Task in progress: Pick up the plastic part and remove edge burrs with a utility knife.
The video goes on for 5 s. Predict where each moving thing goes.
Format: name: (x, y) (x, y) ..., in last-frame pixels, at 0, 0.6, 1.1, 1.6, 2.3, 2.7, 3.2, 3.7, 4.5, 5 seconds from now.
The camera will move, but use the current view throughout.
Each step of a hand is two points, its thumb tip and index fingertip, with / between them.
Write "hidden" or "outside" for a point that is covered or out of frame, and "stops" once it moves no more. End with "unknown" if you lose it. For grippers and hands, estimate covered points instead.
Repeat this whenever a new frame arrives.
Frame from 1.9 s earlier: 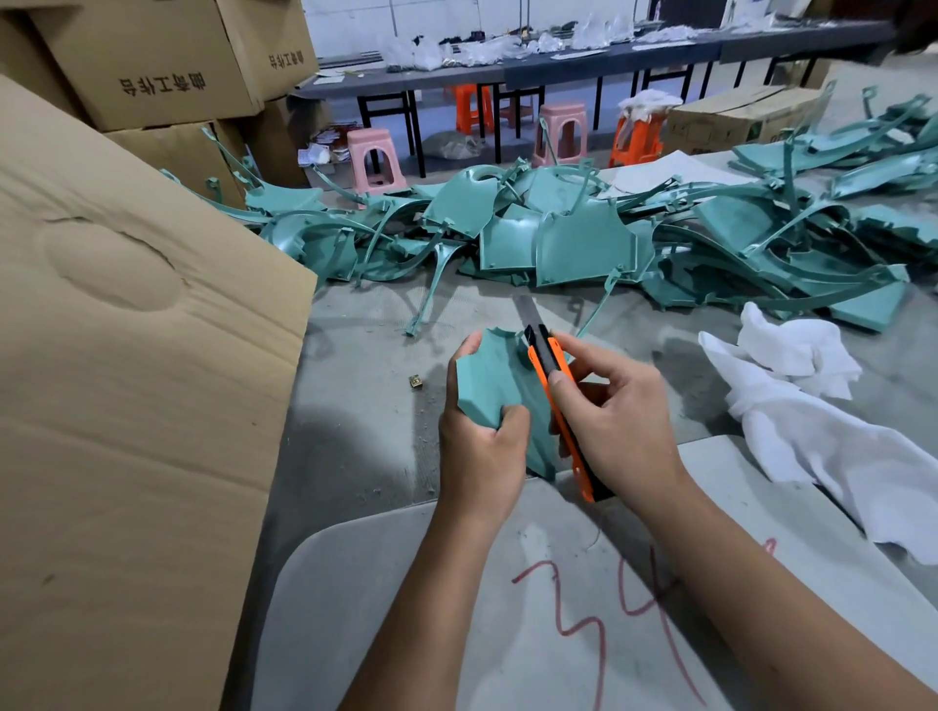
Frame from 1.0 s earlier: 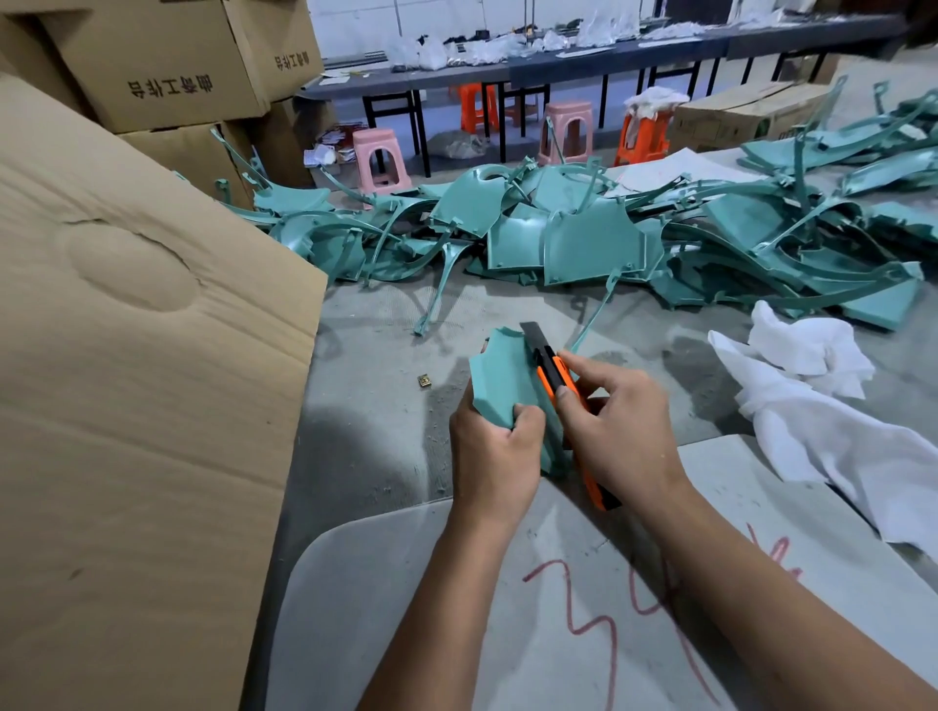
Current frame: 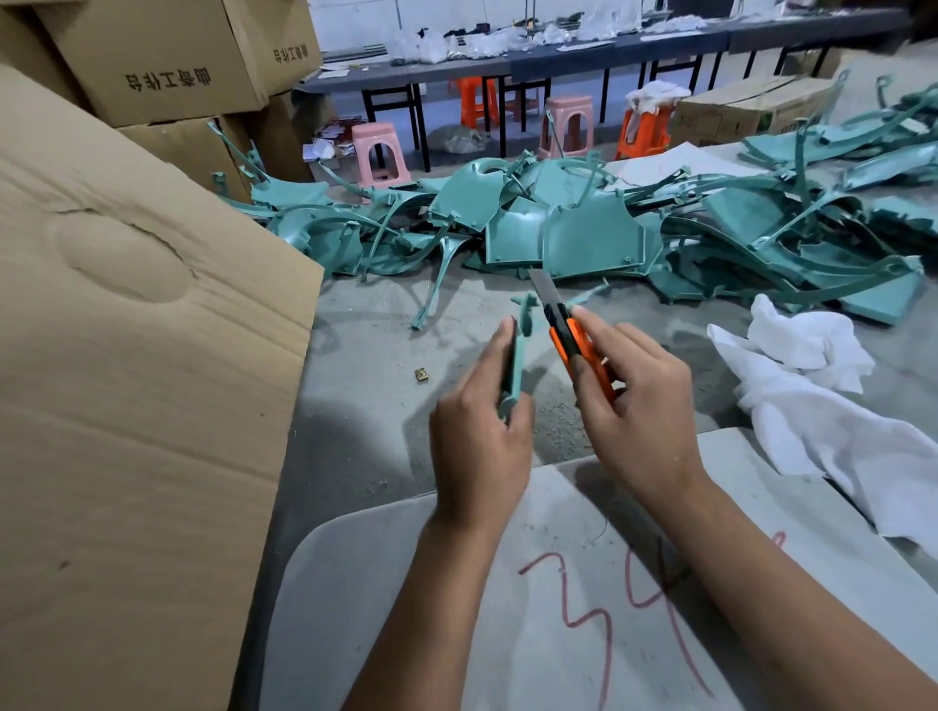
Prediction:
teal plastic part with long curved arm: (516, 364) (480, 370) (477, 374) (474, 377) (480, 375) (476, 377) (463, 377) (442, 350) (473, 354) (475, 360)
orange utility knife: (575, 346) (586, 359) (591, 354) (554, 376) (607, 349) (596, 353) (587, 353) (529, 407) (523, 395) (539, 392)
left hand: (515, 386)/(505, 316) (447, 420)/(478, 343) (465, 399)/(469, 356) (450, 399)/(462, 352) (464, 404)/(470, 356) (469, 397)/(470, 356) (462, 396)/(457, 343) (406, 412)/(411, 336) (449, 393)/(449, 340) (454, 399)/(455, 344)
right hand: (584, 357)/(576, 305) (582, 355)/(578, 340) (593, 348)/(594, 334) (557, 373)/(553, 349) (617, 340)/(612, 326) (604, 346)/(600, 329) (595, 347)/(590, 325) (520, 407)/(555, 421) (520, 387)/(536, 402) (527, 391)/(563, 415)

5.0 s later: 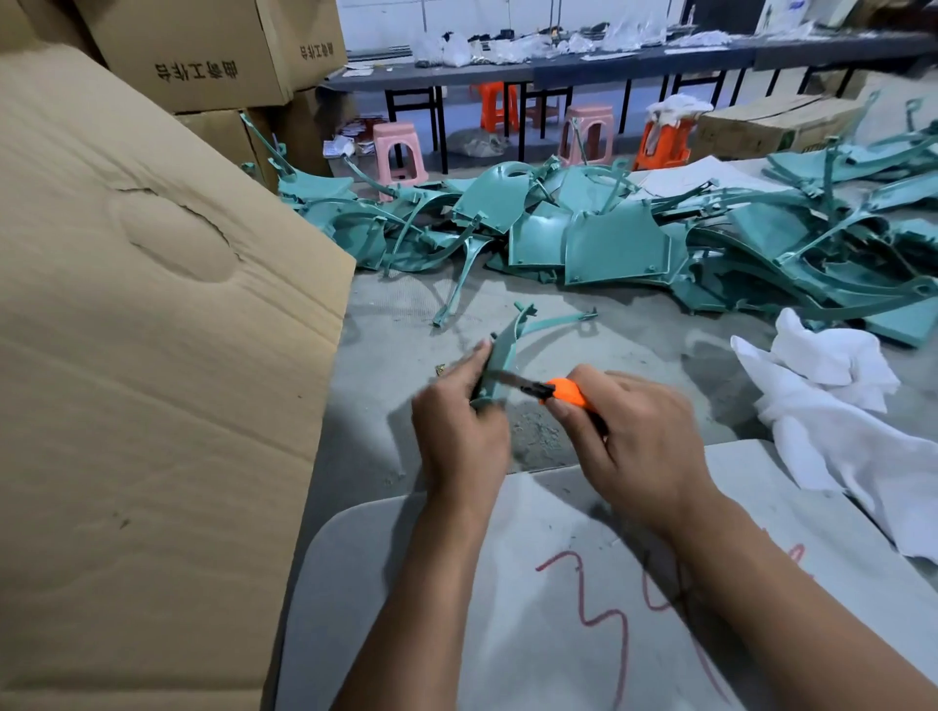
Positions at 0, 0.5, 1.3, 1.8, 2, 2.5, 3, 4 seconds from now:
teal plastic part with long curved arm: (500, 358) (491, 358) (495, 357) (546, 357) (530, 337) (479, 330) (469, 330) (469, 341)
orange utility knife: (566, 391) (591, 381) (636, 356) (623, 379) (650, 367) (602, 375) (575, 402) (595, 385)
left hand: (477, 395)/(481, 341) (469, 387)/(469, 328) (470, 381)/(485, 324) (485, 413)/(518, 317) (445, 372)/(446, 333) (488, 355)/(480, 334) (474, 355)/(461, 336) (474, 368)/(463, 339)
right hand: (554, 389)/(588, 415) (580, 380)/(612, 414) (633, 345)/(656, 387) (566, 385)/(582, 391) (598, 374)/(609, 369) (584, 373)/(608, 410) (552, 397)/(599, 428) (575, 381)/(610, 414)

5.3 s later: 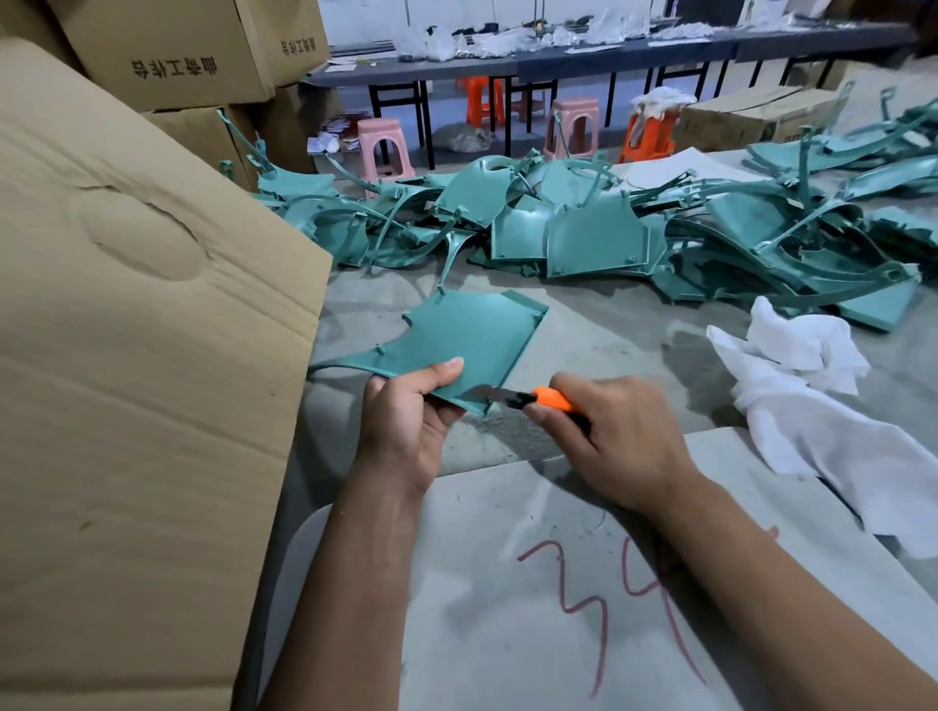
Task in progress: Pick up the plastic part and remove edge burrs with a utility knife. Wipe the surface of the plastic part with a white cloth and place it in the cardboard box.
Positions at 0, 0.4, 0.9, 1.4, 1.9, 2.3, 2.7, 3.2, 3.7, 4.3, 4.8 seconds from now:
teal plastic part with long curved arm: (463, 340) (489, 339) (498, 337) (509, 352) (524, 349) (517, 358) (517, 358) (506, 402) (477, 394) (456, 416) (445, 408)
orange utility knife: (550, 402) (643, 344) (637, 337) (574, 360) (612, 335) (562, 355) (572, 361) (663, 325) (615, 339) (681, 334) (680, 324)
left hand: (460, 368)/(455, 340) (471, 371)/(461, 336) (482, 336)/(467, 293) (501, 355)/(501, 380) (518, 353)/(488, 392) (515, 358)/(497, 388) (512, 360)/(498, 390) (489, 400)/(504, 386) (460, 390)/(472, 368) (434, 413)/(441, 375) (425, 406)/(431, 374)
right hand: (530, 399)/(573, 419) (626, 332)/(658, 384) (606, 330)/(631, 367) (551, 367)/(576, 397) (606, 334)/(628, 376) (559, 354)/(585, 388) (565, 357)/(591, 392) (653, 318)/(672, 363) (589, 342)/(613, 381) (664, 328)/(683, 363) (651, 321)/(671, 366)

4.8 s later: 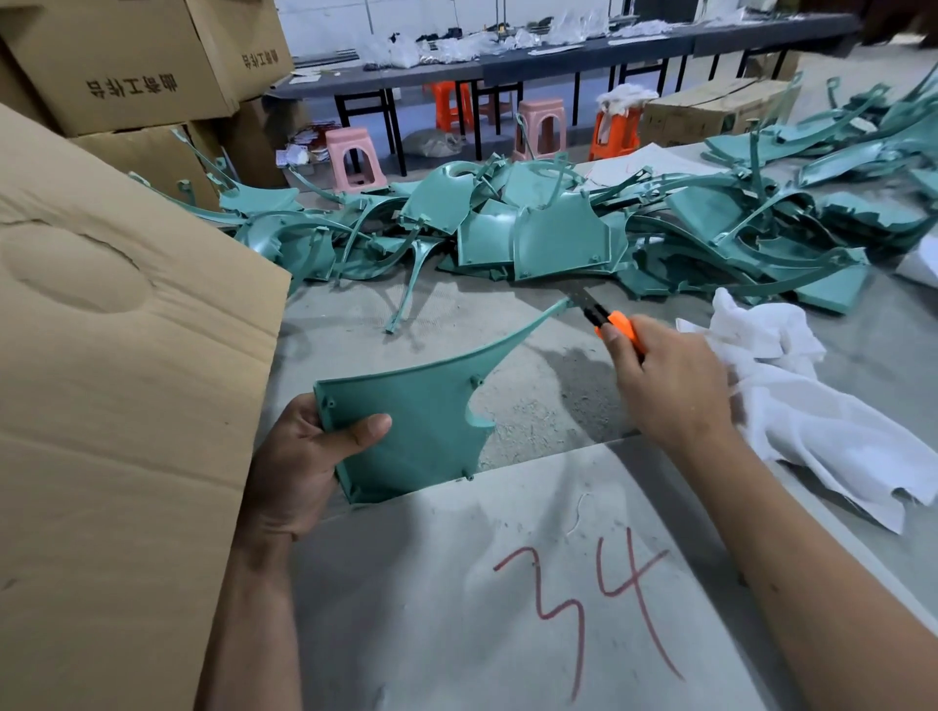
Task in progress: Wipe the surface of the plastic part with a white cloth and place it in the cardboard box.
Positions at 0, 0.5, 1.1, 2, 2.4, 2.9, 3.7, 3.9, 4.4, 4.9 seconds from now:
teal plastic part with long curved arm: (410, 422) (394, 389) (440, 346) (457, 370) (529, 395) (478, 368) (517, 389) (509, 392) (481, 396) (420, 399)
orange utility knife: (617, 330) (616, 393) stops
white cloth: (803, 408) (803, 408) (725, 254) (518, 353) (560, 352) (524, 399) (546, 286) (533, 308) (535, 293) (468, 307)
left hand: (390, 422)/(395, 388) (371, 375)/(379, 359) (432, 360)/(440, 344) (487, 410)/(488, 345) (515, 419)/(534, 364) (507, 406)/(504, 396) (496, 402)/(511, 374) (486, 410)/(503, 374) (457, 378)/(447, 432) (372, 362)/(388, 362)
right hand: (612, 319)/(635, 362) (623, 314)/(645, 313) (726, 313)/(725, 255) (519, 357)/(529, 408) (554, 314)/(539, 335) (508, 369)/(498, 406) (553, 252)/(554, 281) (537, 298)/(539, 333) (543, 283)/(538, 297) (465, 297)/(502, 346)

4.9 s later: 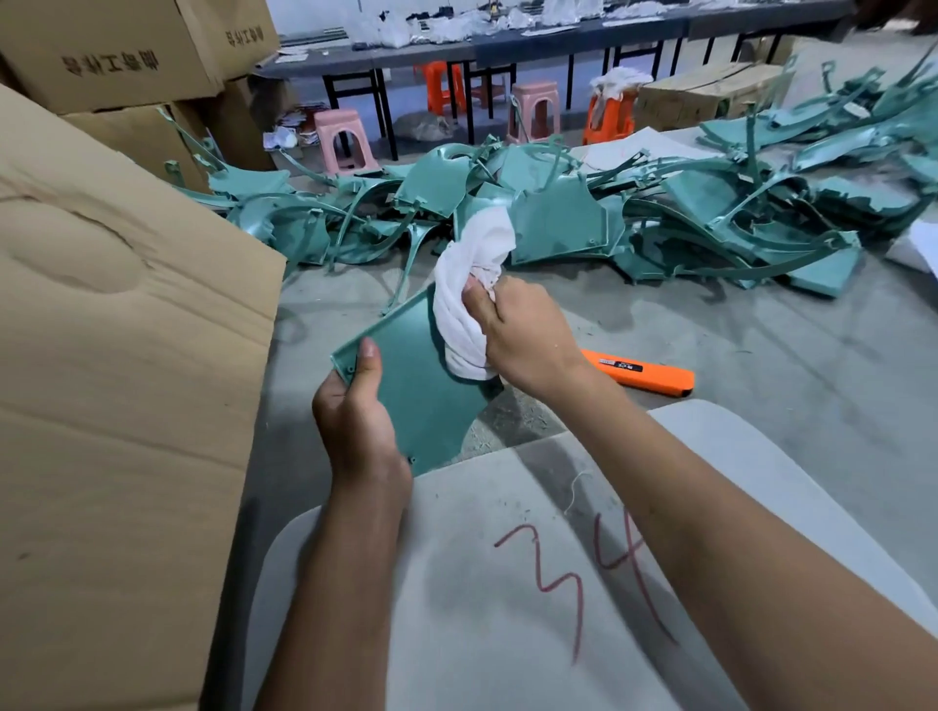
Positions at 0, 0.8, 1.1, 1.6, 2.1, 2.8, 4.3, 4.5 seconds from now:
teal plastic part with long curved arm: (418, 381) (417, 385) (424, 391) (405, 376) (376, 362) (350, 353) (385, 368) (403, 368)
white cloth: (469, 286) (471, 279) (489, 316) (495, 350) (473, 360) (407, 387) (458, 334) (493, 317)
left hand: (369, 344)/(386, 344) (363, 353)/(387, 361) (375, 349)/(406, 354) (348, 344)/(374, 351) (322, 354)/(347, 360) (292, 378)/(317, 391) (375, 353)/(362, 355) (373, 348)/(363, 349)
right hand: (463, 279)/(500, 328) (438, 296)/(429, 305) (460, 368)/(457, 357) (454, 347)/(459, 348) (460, 366)/(448, 350) (405, 411)/(412, 430) (461, 332)/(466, 360) (479, 334)/(462, 336)

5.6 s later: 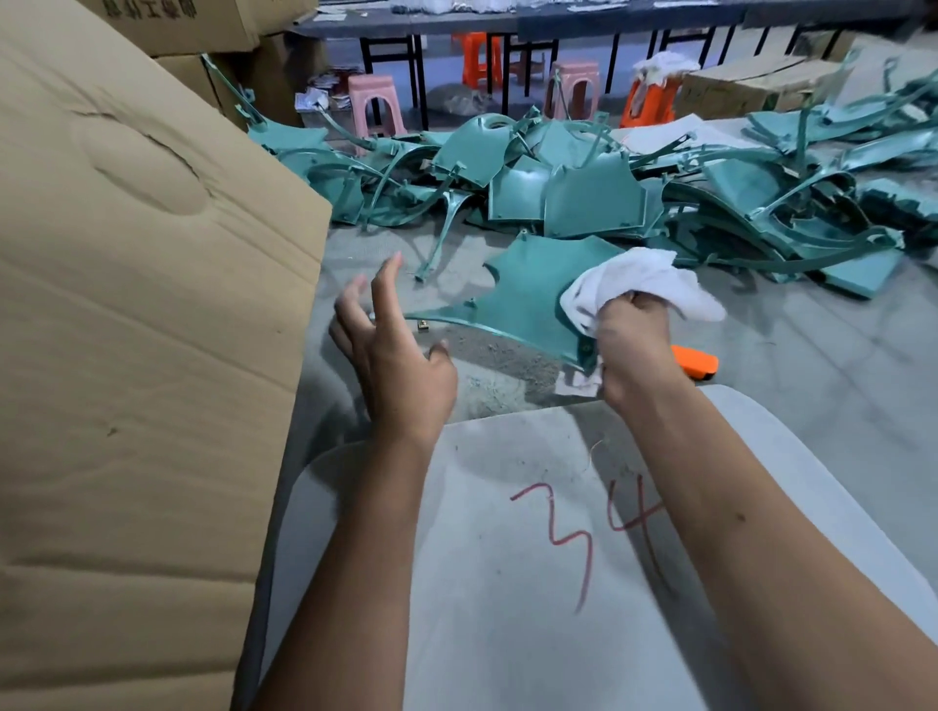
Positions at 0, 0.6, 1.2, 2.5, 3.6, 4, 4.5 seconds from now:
teal plastic part with long curved arm: (531, 293) (549, 239) (427, 311) (411, 299) (467, 326) (481, 288) outside
white cloth: (627, 286) (562, 294) (518, 316) (708, 279) (584, 329) (643, 361) hidden
left hand: (437, 345)/(403, 262) (464, 333)/(456, 343) (383, 287)/(421, 301) (395, 292)/(366, 310) (420, 315)/(423, 320) (475, 310)/(447, 293) outside
right hand: (592, 310)/(590, 307) (555, 297)/(537, 295) (532, 340)/(523, 339) (656, 301)/(667, 291) (593, 310)/(567, 306) (634, 325)/(616, 298) outside

